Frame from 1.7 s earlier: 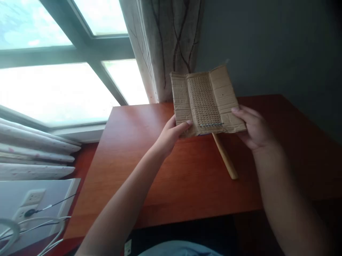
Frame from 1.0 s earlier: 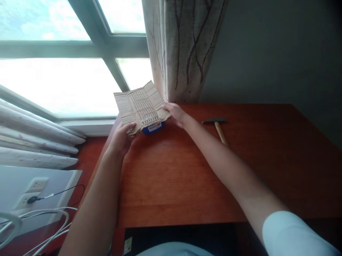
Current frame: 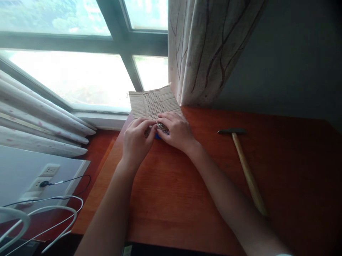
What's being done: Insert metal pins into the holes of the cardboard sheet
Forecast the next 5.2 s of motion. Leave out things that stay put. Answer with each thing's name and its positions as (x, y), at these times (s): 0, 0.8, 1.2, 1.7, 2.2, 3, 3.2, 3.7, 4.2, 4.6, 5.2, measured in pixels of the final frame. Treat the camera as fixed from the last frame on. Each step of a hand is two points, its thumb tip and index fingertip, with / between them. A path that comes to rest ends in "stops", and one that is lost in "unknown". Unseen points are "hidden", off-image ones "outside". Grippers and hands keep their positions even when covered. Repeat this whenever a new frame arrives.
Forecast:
wooden-handled hammer: (244, 164) (244, 164) (244, 164) (244, 164) (245, 162) (125, 184) (130, 173) (153, 179) stops
metal pin: hidden (130, 143) (140, 149) (149, 154) stops
metal pin: hidden hidden hidden hidden hidden hidden hidden hidden hidden (153, 121) (151, 140)
left hand: (156, 126)/(157, 126) (129, 135)/(126, 135) (152, 153)/(151, 154) (147, 136)/(147, 127) (155, 131)/(155, 122) (138, 139)/(138, 123) (139, 138)/(139, 123) (149, 128)/(150, 121) (157, 126)/(159, 126) (148, 119)/(150, 119) (150, 152)/(147, 159)
right hand: (157, 129)/(155, 122) (159, 128)/(156, 122) (158, 128)/(155, 122) (164, 126)/(163, 118) (238, 154)/(244, 151) (135, 193)/(136, 191) (135, 181)/(137, 177) (156, 139)/(158, 140) (161, 127)/(161, 119) stops

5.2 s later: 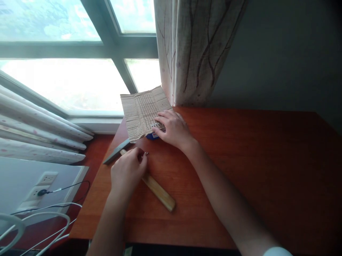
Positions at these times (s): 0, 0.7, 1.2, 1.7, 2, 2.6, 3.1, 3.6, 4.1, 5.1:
metal pin: (143, 140) (143, 161) stops
metal pin: hidden hidden (142, 116) (147, 159) hidden hidden hidden hidden hidden hidden
metal pin: hidden hidden hidden hidden hidden hidden (154, 122) (143, 153) (143, 156) (147, 161)
left hand: (144, 154)/(142, 160) (148, 134)/(148, 130) (138, 115)/(138, 117) (146, 156)/(142, 162) (144, 153)/(140, 159) (152, 127)/(153, 128) (149, 121)/(151, 122) (139, 149)/(138, 150) (141, 154)/(140, 156) (137, 125)/(135, 126)

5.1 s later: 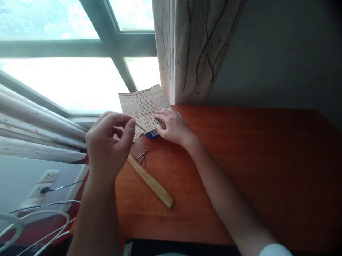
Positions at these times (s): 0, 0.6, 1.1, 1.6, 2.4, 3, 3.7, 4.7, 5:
metal pin: (141, 127) (145, 157) (146, 160) stops
metal pin: hidden hidden hidden hidden hidden (159, 118) (142, 152) hidden hidden
metal pin: hidden hidden hidden hidden hidden hidden hidden (161, 118) (148, 129)
left hand: (134, 123)/(133, 124) (144, 154)/(142, 156) (156, 123)/(156, 123) (142, 107)/(141, 108) (148, 149)/(146, 151) (155, 112)/(156, 113) (138, 150)/(135, 155) (158, 111)/(160, 113) (145, 122)/(143, 123)
right hand: (158, 126)/(153, 118) (158, 125)/(153, 118) (158, 125)/(155, 110) (160, 125)/(155, 110) (161, 125)/(154, 112) (161, 124)/(155, 111) (162, 125)/(155, 112) (165, 128)/(156, 111) (166, 128)/(155, 112)

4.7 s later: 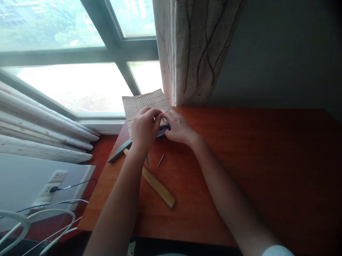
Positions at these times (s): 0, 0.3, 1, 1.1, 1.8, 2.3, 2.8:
metal pin: (163, 119) (150, 130) hidden hidden hidden hidden (154, 154)
left hand: (160, 113)/(162, 114) (147, 123)/(145, 124) (151, 152)/(149, 156) (150, 152)/(147, 156) (163, 158)/(160, 163) (154, 155)/(152, 158) (129, 136)/(129, 147)

